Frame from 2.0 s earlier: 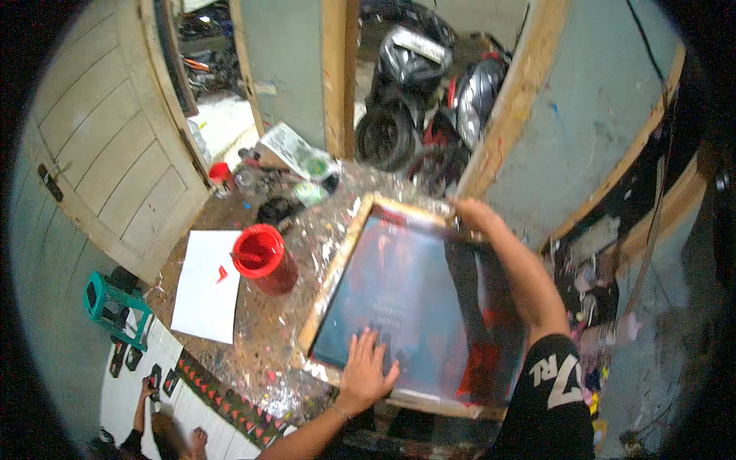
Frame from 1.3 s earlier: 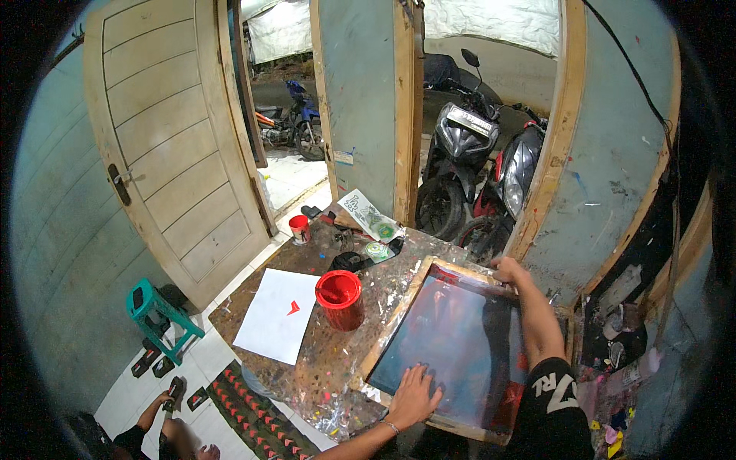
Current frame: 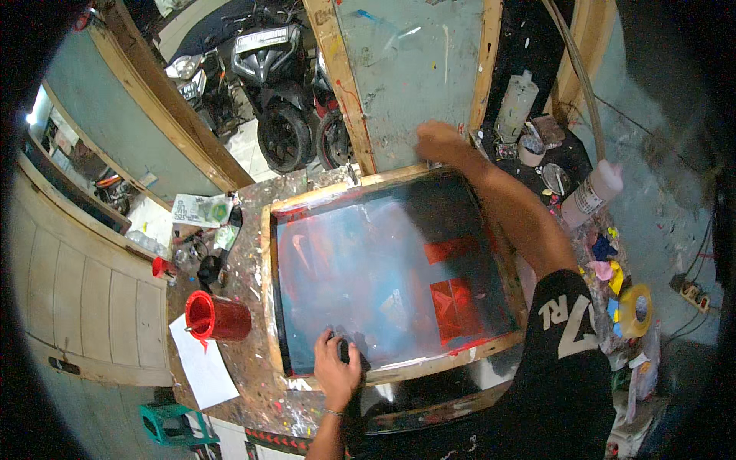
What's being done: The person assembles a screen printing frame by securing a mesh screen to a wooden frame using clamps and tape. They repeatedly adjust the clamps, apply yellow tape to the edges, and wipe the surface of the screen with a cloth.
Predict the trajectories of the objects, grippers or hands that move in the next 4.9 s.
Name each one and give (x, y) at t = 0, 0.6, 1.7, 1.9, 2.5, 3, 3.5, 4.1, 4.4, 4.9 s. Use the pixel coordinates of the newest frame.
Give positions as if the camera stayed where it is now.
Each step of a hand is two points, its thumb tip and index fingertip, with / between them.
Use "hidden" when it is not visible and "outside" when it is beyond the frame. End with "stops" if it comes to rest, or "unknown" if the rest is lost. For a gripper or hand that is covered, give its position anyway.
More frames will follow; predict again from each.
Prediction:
small red cup: (162, 268) (162, 268) (162, 268) (155, 264) (148, 365) outside outside (174, 418) (141, 286) (166, 282)
left hand: (354, 346)/(342, 337) (352, 342)/(339, 337) (181, 258)/(158, 270) (171, 254)/(157, 260) (180, 371)/(132, 342) outside unknown
right hand: (418, 149)/(425, 142) (437, 148)/(440, 146) (496, 158)/(477, 148) (448, 169)/(433, 150) (442, 258)/(415, 240) (473, 311)/(455, 291) (474, 325)/(457, 306) (468, 329)/(450, 308) (482, 257)/(469, 238) (428, 144)/(452, 145)

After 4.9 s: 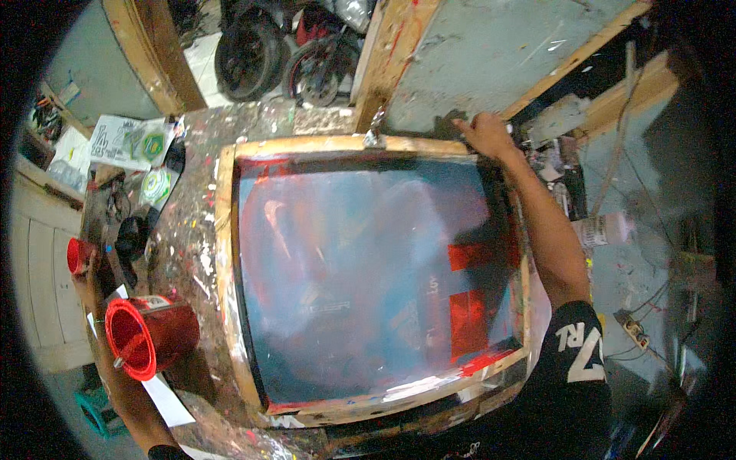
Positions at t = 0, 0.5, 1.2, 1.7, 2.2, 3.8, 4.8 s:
wooden screen printing frame: (374, 276) (374, 276) (374, 276) (374, 276) (374, 276) (385, 252) hidden
metal screw clamp: (374, 135) (374, 135) (354, 134) (356, 129) (355, 123) hidden hidden
metal screw clamp: hidden (471, 135) (446, 139) (451, 138) (450, 136) hidden hidden
left hand: (88, 280)/(81, 277) (43, 247)/(33, 201) (356, 107)/(348, 96) (366, 145)/(357, 134) (375, 143)/(364, 133) (347, 406)/(356, 404) unknown
right hand: (456, 122)/(479, 132) (478, 128)/(476, 128) (453, 138)/(453, 138) (455, 153)/(461, 143) (459, 140)/(454, 126) (522, 134)/(532, 118) unknown

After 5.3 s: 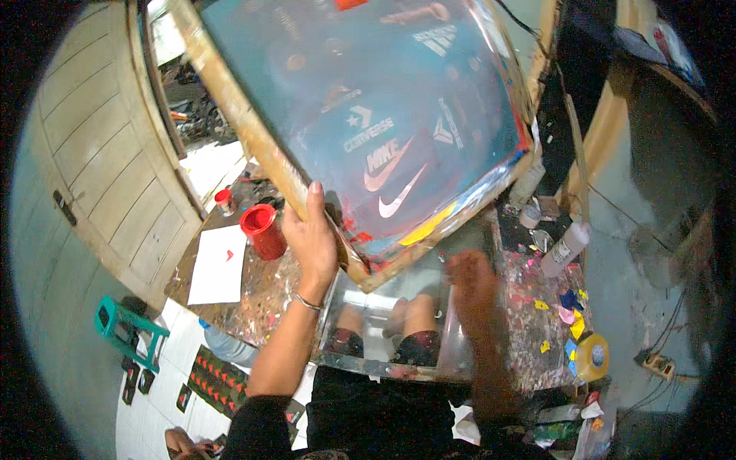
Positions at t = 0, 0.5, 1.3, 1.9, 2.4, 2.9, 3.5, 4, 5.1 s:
wooden screen printing frame: (374, 103) (385, 139) (409, 285) (394, 275) (390, 264) (390, 264) (388, 264) (391, 259) (390, 266)
left hand: (307, 188)/(312, 198) (361, 266)/(365, 248) (293, 326)/(286, 328) (282, 298)/(271, 307) (278, 287)/(272, 299) (277, 293)/(268, 300) (278, 297)/(272, 300) (284, 286)/(274, 288) (379, 204)/(371, 193)
right hand: (450, 257)/(453, 249) (483, 253)/(492, 247) (503, 341)/(509, 328) (479, 315)/(486, 305) (470, 306)/(482, 294) (469, 312)/(482, 300) (466, 315)/(482, 301) (464, 304)/(480, 295) (470, 219)/(477, 213)

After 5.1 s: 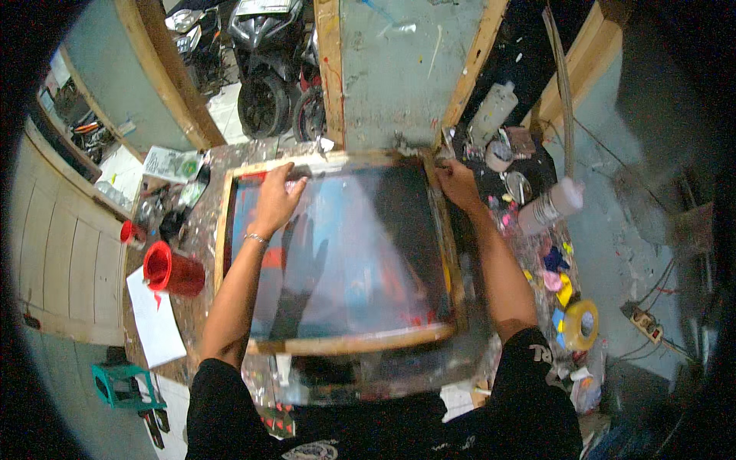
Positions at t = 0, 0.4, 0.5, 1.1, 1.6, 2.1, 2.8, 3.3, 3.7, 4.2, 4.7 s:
left hand: (304, 182)/(291, 167) (327, 153)/(313, 140) (327, 153)/(318, 145) (325, 150)/(322, 147) (321, 151)/(322, 146) (334, 145)/(331, 150) (330, 163)/(323, 157) (327, 165)/(328, 153) (328, 167)/(319, 157) (331, 170)/(322, 157) (330, 170)/(317, 153)
right hand: (434, 172)/(442, 161) (392, 151)/(401, 143) (394, 149)/(404, 144) (391, 144)/(401, 141) (394, 142)/(401, 136) (397, 145)/(408, 146) (399, 149)/(416, 144) (399, 150)/(411, 147) (395, 156)/(411, 149) (417, 168)/(414, 150) (417, 167)/(415, 149)

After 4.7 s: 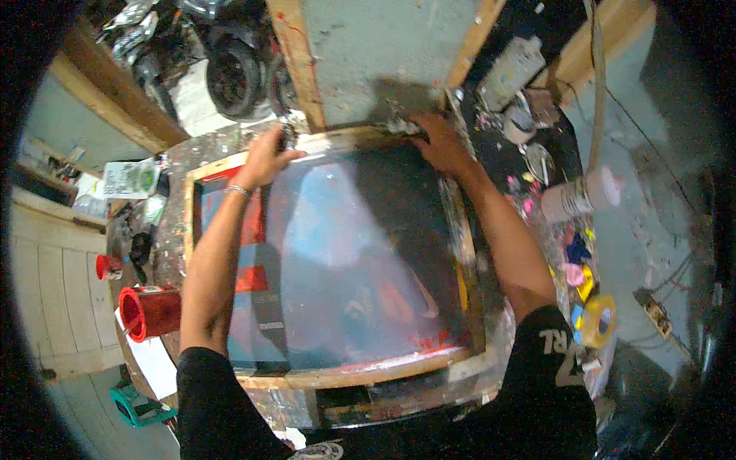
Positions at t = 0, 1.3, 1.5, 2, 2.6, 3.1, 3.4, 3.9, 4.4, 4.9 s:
yellow cloth scrap: (585, 282) (585, 282) (585, 282) (585, 282) (585, 282) (585, 282) (585, 282) (596, 269) (561, 327) (478, 351)
left hand: (303, 155)/(285, 134) (306, 155)/(286, 127) (305, 155)/(285, 126) (303, 152)/(285, 131) (288, 152)/(274, 126) (281, 151)/(270, 123) (267, 194)/(260, 164) (329, 335)/(329, 325) (518, 358)/(526, 323) (460, 347)/(480, 334)
right hand: (414, 140)/(410, 117) (397, 143)/(403, 116) (396, 145)/(403, 118) (392, 142)/(403, 116) (390, 144)/(402, 126) (434, 161)/(436, 151) (587, 266)/(591, 260) (596, 270)/(600, 266) (568, 318)/(570, 304) (490, 336)/(488, 322)

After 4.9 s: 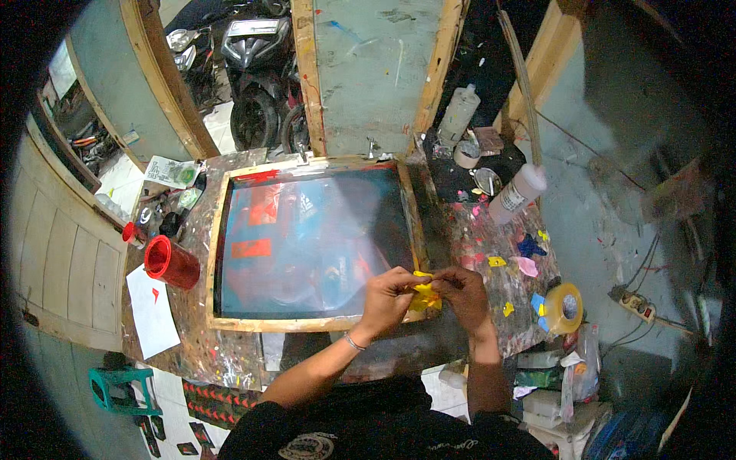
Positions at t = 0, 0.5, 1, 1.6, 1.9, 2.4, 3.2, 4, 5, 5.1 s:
yellow cloth scrap: (424, 293) (416, 240) (413, 154) (401, 148) (396, 148) (391, 155) (385, 158) hidden hidden hidden
left hand: (410, 292)/(425, 279) (407, 232)/(409, 226) (367, 173)/(360, 156) (376, 165)/(370, 145) (368, 173)/(365, 158) (367, 174)/(367, 163) (368, 174)/(367, 164) (369, 175)/(367, 156) (356, 170)/(354, 154) (350, 172)/(348, 157)
right hand: (435, 285)/(433, 275) (420, 235)/(420, 224) (420, 153)/(421, 147) (407, 146)/(407, 139) (400, 146)/(401, 141) (396, 157)/(393, 152) (388, 163)/(386, 161) (385, 161)/(383, 159) (381, 171)/(377, 156) (383, 172)/(379, 157)

